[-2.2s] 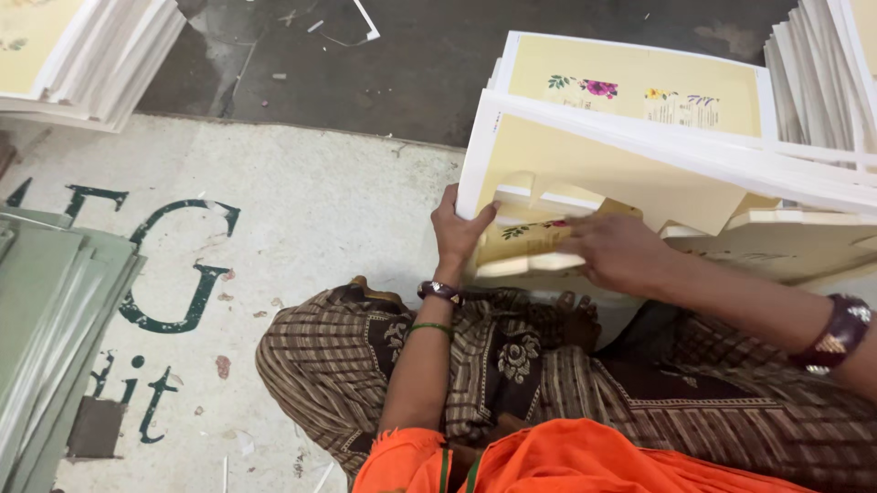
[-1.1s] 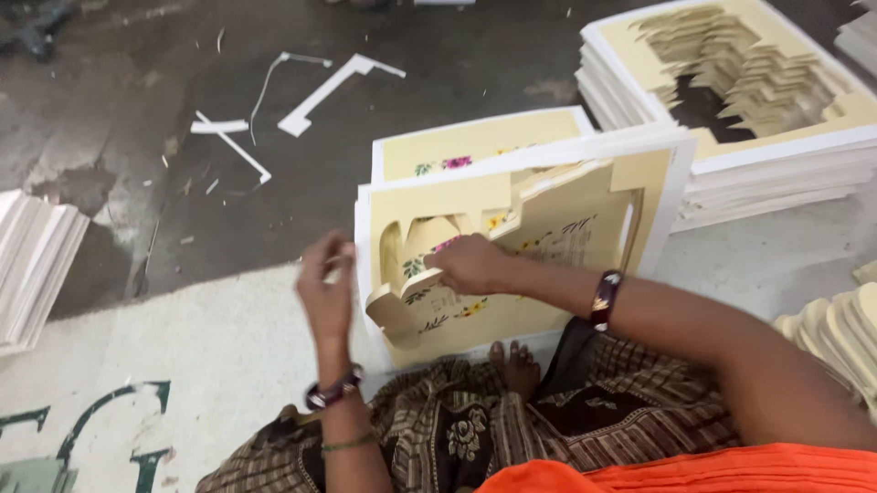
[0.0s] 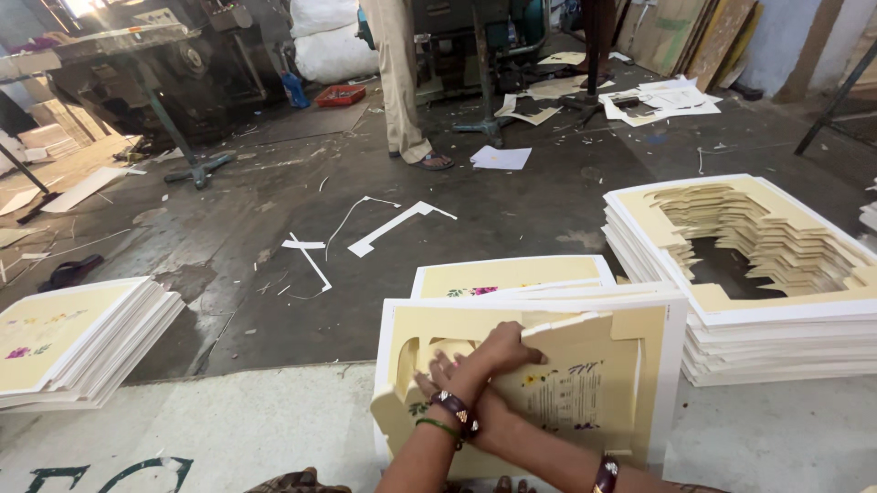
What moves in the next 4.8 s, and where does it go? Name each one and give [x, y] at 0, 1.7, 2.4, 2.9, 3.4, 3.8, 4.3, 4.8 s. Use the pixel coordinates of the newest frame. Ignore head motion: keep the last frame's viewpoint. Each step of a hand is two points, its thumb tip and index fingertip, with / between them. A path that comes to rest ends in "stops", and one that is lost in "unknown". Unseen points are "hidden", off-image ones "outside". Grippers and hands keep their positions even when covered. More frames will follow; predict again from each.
thick bundle of floral box cutouts: [514, 397] [540, 410] [525, 414] [527, 398] [530, 410] [525, 410] [531, 414] [535, 433]
bundle of cream sheet frames with white borders: [528, 390] hidden hidden [522, 372] [522, 386] stops
left hand: [543, 361]/[529, 343] [571, 390]/[556, 381] [569, 386]/[568, 366] [559, 381]/[555, 371] [573, 383]/[571, 373] [570, 393]/[569, 380] [575, 410]/[579, 396] [549, 444]/[558, 423]

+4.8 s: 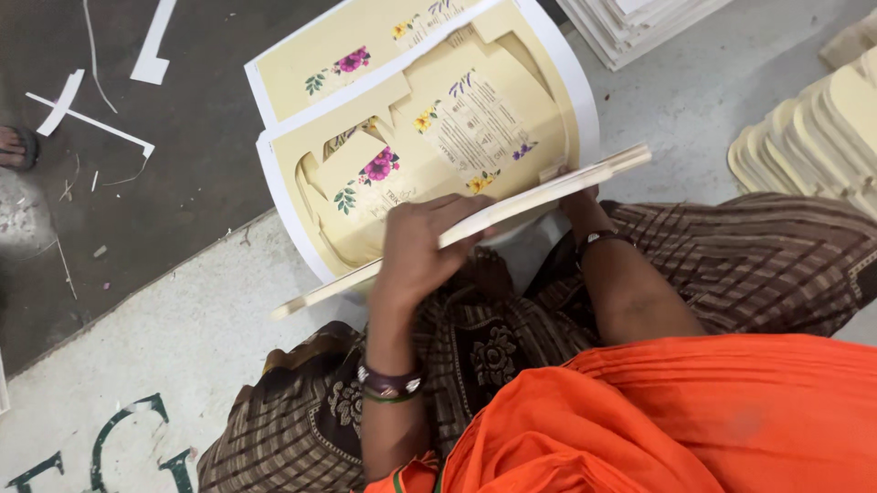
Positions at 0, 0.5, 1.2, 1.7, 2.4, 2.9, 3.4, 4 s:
thick bundle of floral box cutouts: [466, 226] [451, 201] [450, 196] [456, 202] [434, 201] [375, 184] [372, 157] [422, 152]
bundle of cream sheet frames with white borders: [432, 157] [439, 142] [443, 146] [438, 147] [446, 136] [445, 125] [443, 177] [443, 177]
left hand: [484, 229]/[487, 205] [463, 193]/[456, 170] [465, 182]/[458, 165] [476, 200]/[469, 176] [383, 193]/[376, 169] [255, 188]/[252, 176] [233, 122]/[201, 120] [341, 155]/[321, 136]
right hand: [564, 144]/[553, 145] [575, 129]/[554, 122] [571, 133]/[548, 126] [569, 136]/[550, 127] [558, 130]/[544, 121] [518, 108]/[509, 100] [464, 195]/[451, 176] [419, 202]/[416, 191]

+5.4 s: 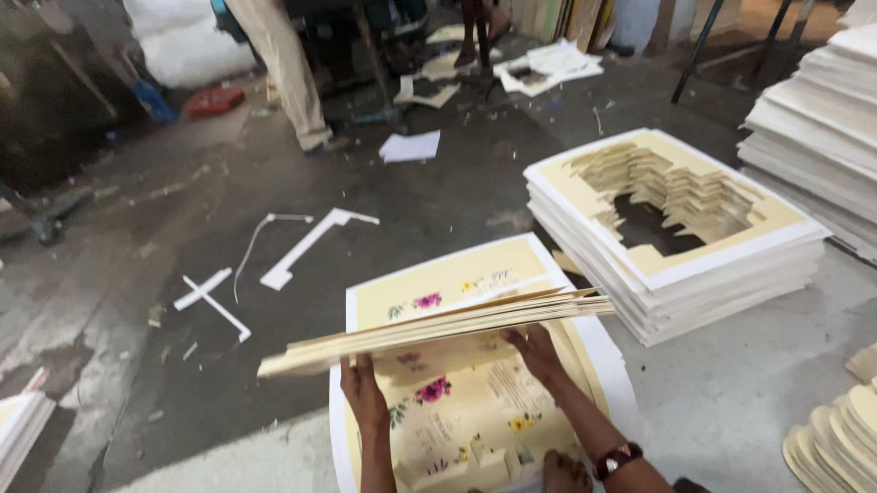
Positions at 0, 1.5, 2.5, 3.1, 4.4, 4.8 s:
thick bundle of floral box cutouts: [438, 333] [507, 328] outside [788, 455] stops
bundle of cream sheet frames with white borders: [480, 411] [480, 411] [480, 411] [480, 411] [495, 411] [497, 407]
right hand: [500, 328]/[502, 310] [638, 474]/[659, 412] outside outside [557, 353]/[572, 333] [538, 346]/[559, 324]

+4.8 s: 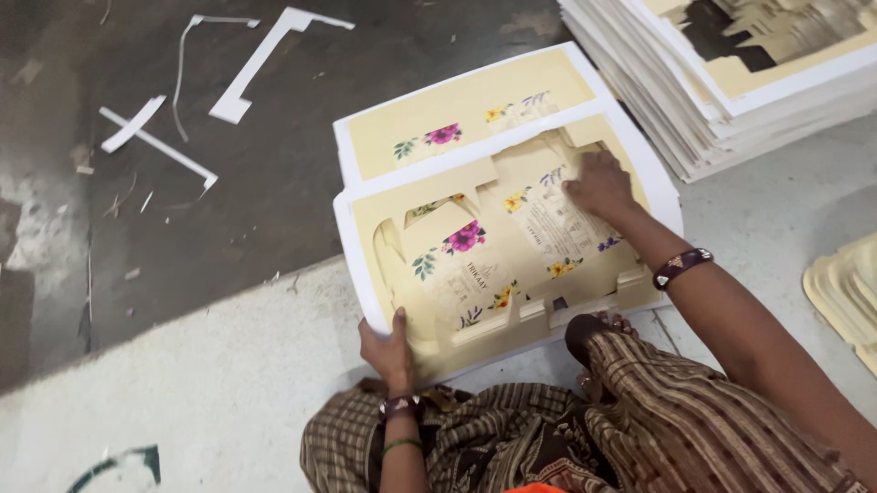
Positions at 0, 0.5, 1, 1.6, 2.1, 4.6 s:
thin bundle of floral box cutouts: [507, 244] [518, 249] [511, 259] [576, 211] [659, 163] outside
bundle of cream sheet frames with white borders: [507, 246] [448, 286] [467, 266] [479, 294] [492, 326] [541, 263]
left hand: [402, 311]/[381, 313] [409, 314]/[395, 310] [403, 312]/[385, 314] [397, 308]/[382, 308] [416, 297]/[369, 283] [384, 318]/[339, 314]
right hand: [561, 183]/[586, 157] [562, 178]/[594, 141] [630, 202]/[618, 184] [717, 174]/[710, 145] [820, 146]/[814, 120] outside

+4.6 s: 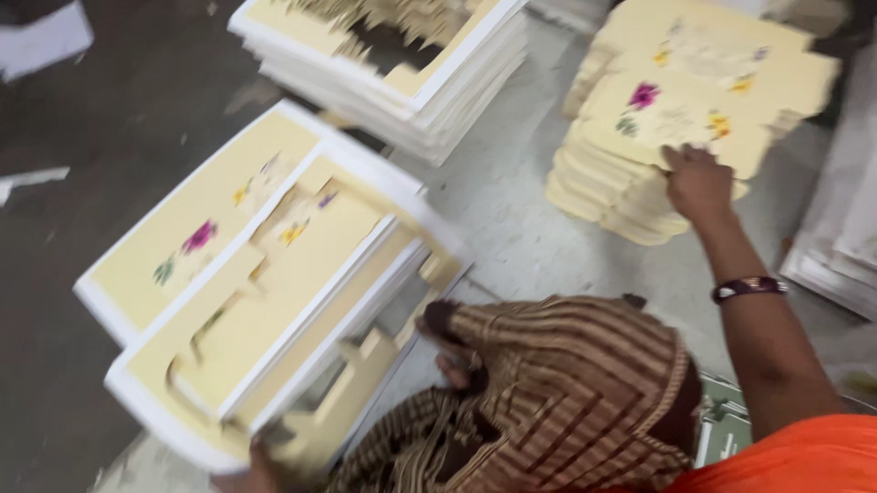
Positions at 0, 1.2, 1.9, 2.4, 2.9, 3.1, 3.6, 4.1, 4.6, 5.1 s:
thin bundle of floral box cutouts: [699, 89] [576, 193] [576, 193] hidden hidden hidden hidden hidden hidden hidden
bundle of cream sheet frames with white borders: [288, 315] [268, 332] [149, 84] outside outside outside [360, 7] [348, 102] stops
left hand: [249, 436]/[199, 466] [273, 426]/[230, 443] [110, 242]/[18, 240] outside outside [323, 101]/[288, 58] [460, 398]/[462, 376] [405, 443]/[405, 440] [227, 424]/[202, 429] [234, 431]/[212, 431]
right hand: [663, 171]/[669, 146] [428, 226]/[439, 190] [536, 49]/[552, 8] [573, 118]/[591, 99] [466, 61]/[513, 53] [444, 63]/[478, 63] [455, 48]/[473, 43] [396, 187]/[406, 168] [401, 180]/[414, 173] [398, 166]/[415, 162]

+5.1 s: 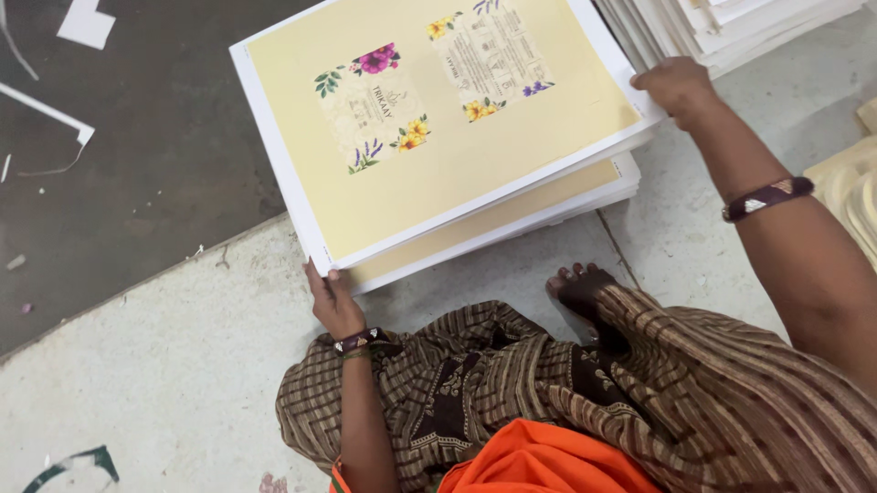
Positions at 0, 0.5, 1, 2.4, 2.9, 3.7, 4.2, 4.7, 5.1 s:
bundle of whole floral printed sheets: [432, 89] [439, 72] [435, 114] [513, 205] [519, 211] [543, 245] [565, 258] [564, 258] [534, 244]
left hand: [332, 268]/[309, 255] [285, 276]/[283, 259] [263, 251]/[261, 249] [365, 302]/[372, 305] [379, 295]/[372, 276] [321, 272]/[386, 237] [410, 285]/[475, 266] [472, 273]/[528, 279] [415, 269]/[462, 262]
right hand: [622, 76]/[640, 79] [636, 61]/[626, 76] [616, 184]/[610, 191] [685, 197]/[691, 203] [466, 117]/[468, 90] [459, 137]/[522, 140] [443, 139]/[511, 149] [441, 96]/[464, 90] [499, 208]/[496, 184]

